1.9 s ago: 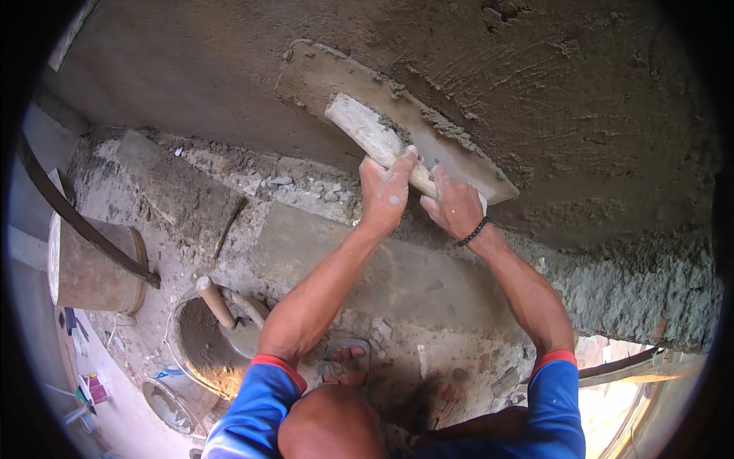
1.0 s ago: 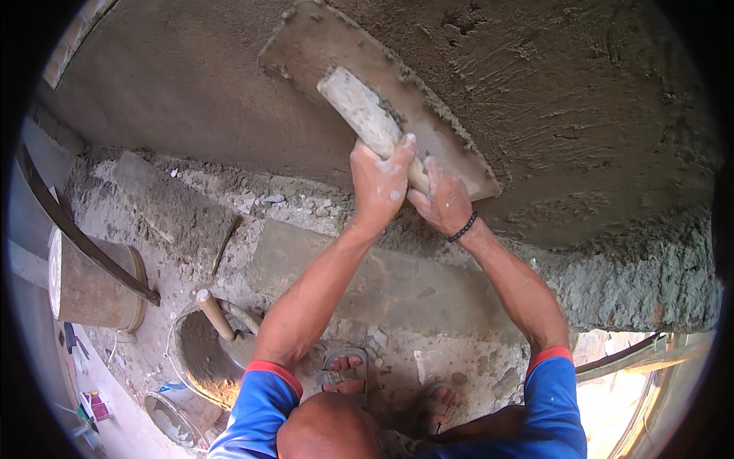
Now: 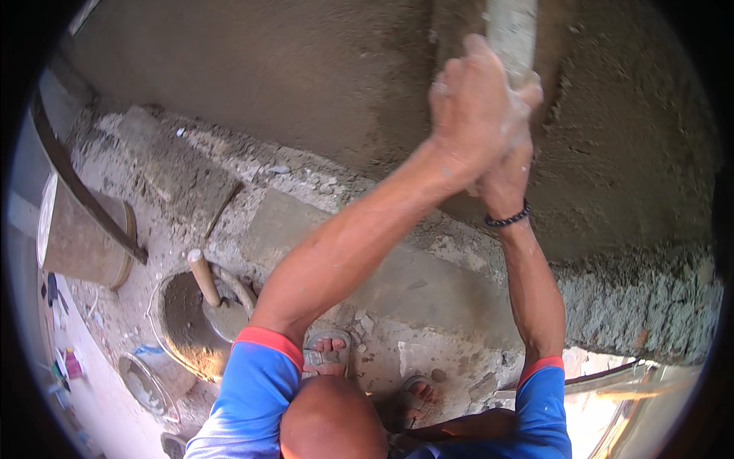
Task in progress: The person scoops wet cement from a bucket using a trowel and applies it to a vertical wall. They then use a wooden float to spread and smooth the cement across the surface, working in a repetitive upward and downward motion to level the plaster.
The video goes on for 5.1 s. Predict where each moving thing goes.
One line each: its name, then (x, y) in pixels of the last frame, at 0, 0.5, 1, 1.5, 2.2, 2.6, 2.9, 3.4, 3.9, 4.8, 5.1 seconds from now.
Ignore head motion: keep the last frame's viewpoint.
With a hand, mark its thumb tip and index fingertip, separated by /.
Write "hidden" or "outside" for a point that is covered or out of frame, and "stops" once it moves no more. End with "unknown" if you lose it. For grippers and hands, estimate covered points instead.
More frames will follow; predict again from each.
wooden plastering float: (507, 46) (527, 87) (439, 143) (467, 192) (447, 133) (446, 185) (466, 198) (496, 111) (433, 87) (410, 122) (433, 132)
left hand: (527, 90)/(483, 70) (531, 142)/(496, 123) (466, 171)/(452, 167) (483, 207)/(474, 213) (471, 150)/(455, 158) (462, 197)/(464, 214) (479, 209)/(473, 225) (500, 180)/(474, 169) (416, 128)/(388, 109) (398, 150)/(382, 127) (412, 177)/(407, 150)
right hand: (464, 125)/(495, 104) (473, 160)/(508, 134) (453, 198)/(463, 180) (483, 232)/(488, 211) (464, 188)/(471, 165) (465, 226)/(472, 205) (480, 235)/(488, 217) (495, 176)/(492, 182) (382, 130)/(390, 123) (369, 157)/(374, 150) (393, 170)/(399, 167)

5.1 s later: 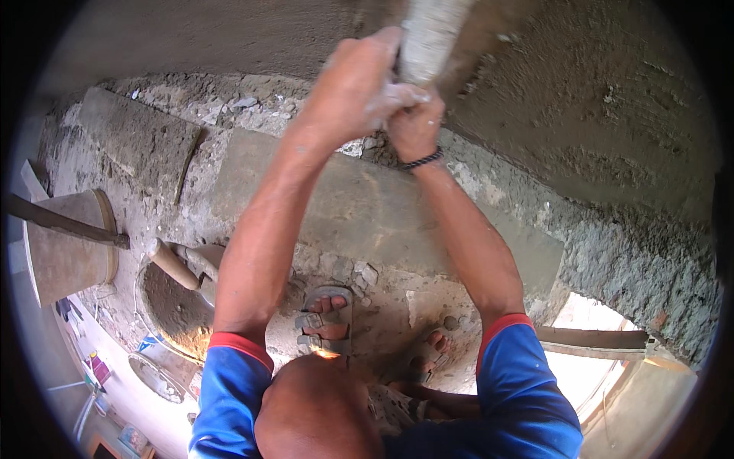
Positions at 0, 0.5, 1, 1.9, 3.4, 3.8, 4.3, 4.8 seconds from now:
wooden plastering float: (442, 34) (584, 114) outside (574, 82) outside outside outside outside
left hand: (414, 96)/(405, 59) (483, 206)/(484, 179) (425, 265)/(433, 221) (427, 275)/(444, 237) (364, 252)/(366, 200) (366, 266)/(363, 228) (374, 270)/(378, 222) (339, 280)/(341, 231)
right hand: (386, 86)/(395, 82) (522, 134)/(528, 134) (371, 69)/(384, 69) (492, 113)/(496, 115) (222, 7)/outside (409, 34)/(427, 21) (274, 51)/(287, 31) (340, 67)/(358, 48)

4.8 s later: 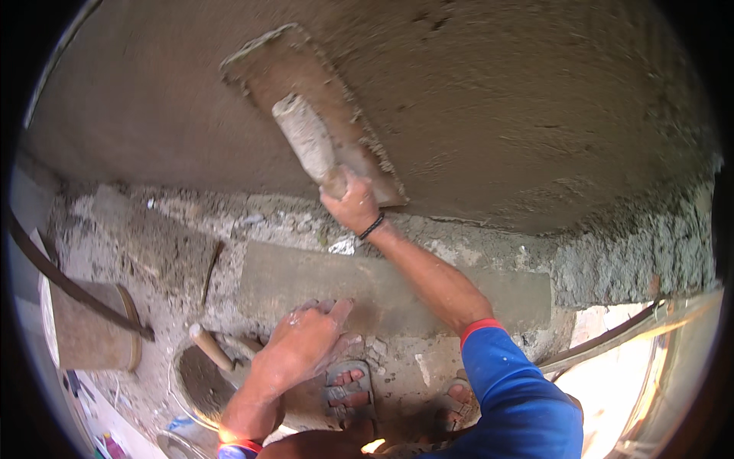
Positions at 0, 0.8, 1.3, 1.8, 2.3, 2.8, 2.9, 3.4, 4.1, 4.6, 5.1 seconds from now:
wooden plastering float: (312, 122) (621, 138) (618, 171) (572, 156) (643, 158) (595, 187) (591, 185) (602, 186) (600, 192) (573, 187) (555, 159)
left hand: (352, 340)/(346, 305) (401, 341)/(401, 308) (414, 336)/(412, 304) (420, 334)/(418, 304) (420, 343)/(419, 312) (389, 351)/(386, 321) (393, 353)/(390, 324) (390, 353)/(388, 324) (395, 352)/(392, 325) (407, 353)/(404, 325) (382, 353)/(380, 324)
right hand: (323, 187)/(332, 169) (619, 134)/(628, 138) (610, 174)/(618, 176) (564, 156)/(574, 156) (650, 151)/(655, 154) (573, 197)/(583, 196) (573, 195)/(583, 195) (595, 187)/(602, 186) (630, 160)/(634, 159) (567, 190)/(574, 189) (547, 171)/(556, 167)

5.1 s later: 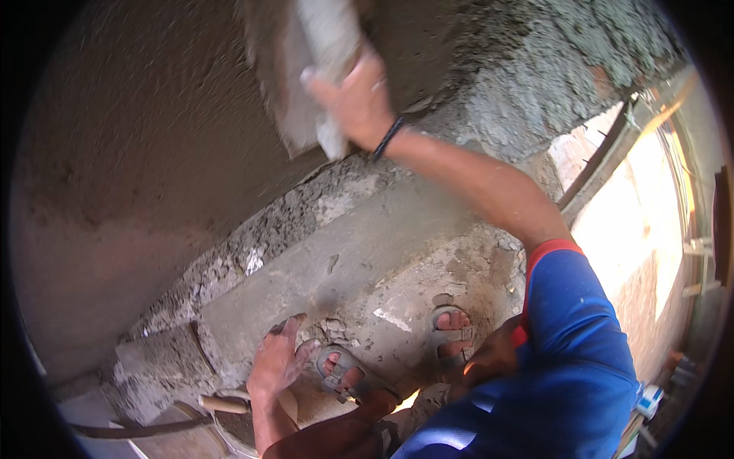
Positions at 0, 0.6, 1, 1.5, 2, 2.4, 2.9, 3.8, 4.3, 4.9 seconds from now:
wooden plastering float: (312, 52) (461, 47) (473, 56) (449, 4) (450, 37) (392, 36) (444, 38) (252, 100) (159, 195) (317, 70)
left hand: (313, 345)/(298, 319) (313, 347)/(299, 321) (326, 336)/(313, 312) (340, 327)/(324, 303) (328, 336)/(315, 313) (328, 329)/(316, 305) (315, 341)/(300, 319) (296, 348)/(282, 324) stops
right hand: (307, 75)/(327, 55) (455, 62)/(461, 56) (456, 86)/(463, 79) outside (442, 52)/(448, 51) outside (434, 41)/(439, 42) (245, 164)/(253, 152) (185, 237)/(190, 212) (311, 114)/(321, 107)

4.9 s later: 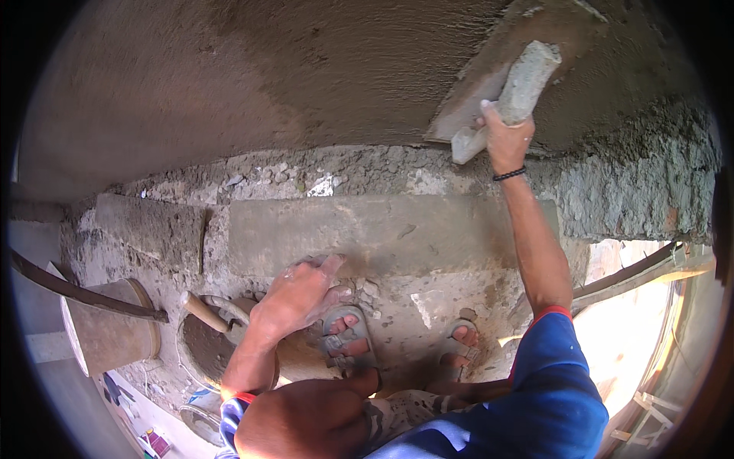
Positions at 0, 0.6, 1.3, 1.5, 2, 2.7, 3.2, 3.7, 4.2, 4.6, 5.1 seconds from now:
wooden plastering float: (516, 75) (507, 86) (478, 86) (503, 87) (400, 50) outside (543, 93) (592, 120) (570, 115) (573, 108) (552, 120)
left hand: (344, 293)/(338, 259) (381, 287)/(383, 253) (381, 292)/(375, 267) (368, 295)/(363, 265) (367, 299)/(363, 282) (354, 306)/(350, 280) (372, 303)/(369, 276) (384, 304)/(381, 278) (381, 301)/(378, 275) (390, 301)/(387, 277) (377, 294)/(373, 267)
right hand: (488, 101)/(496, 101) (486, 109)/(502, 100) (447, 100)/(462, 96) (472, 113)/(492, 107) (383, 46)/(408, 29) (358, 41)/(390, 27) (529, 115)/(543, 111) (610, 108)/(619, 109) (567, 120)/(573, 120) (623, 70)/(623, 75) (524, 135)/(527, 138)

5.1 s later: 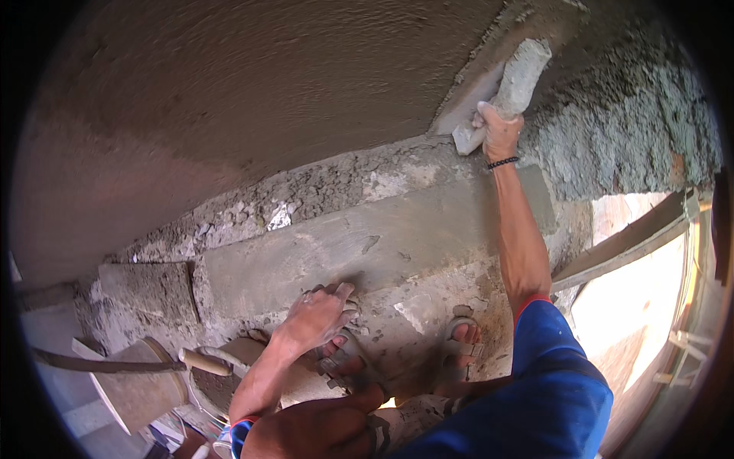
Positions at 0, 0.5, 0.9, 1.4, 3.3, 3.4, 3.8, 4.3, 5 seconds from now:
wooden plastering float: (507, 76) (372, 29) outside (372, 58) (288, 63) (279, 25) (299, 142) (365, 82) (388, 68)
left hand: (351, 317)/(344, 289) (333, 332)/(324, 310) (340, 329)/(331, 308) (335, 329)/(329, 309) (359, 320)/(354, 298) (351, 324)/(346, 303) (366, 322)/(360, 291) (334, 342)/(324, 316) (345, 341)/(337, 312)
right hand: (478, 102)/(483, 104) (352, 74)/(366, 66) (433, 9)/(452, 11) (347, 116)/(358, 113) (327, 117)/(329, 84) (311, 91)/(316, 56) (317, 168)/(302, 142) (414, 123)/(400, 87) (434, 111)/(426, 71)

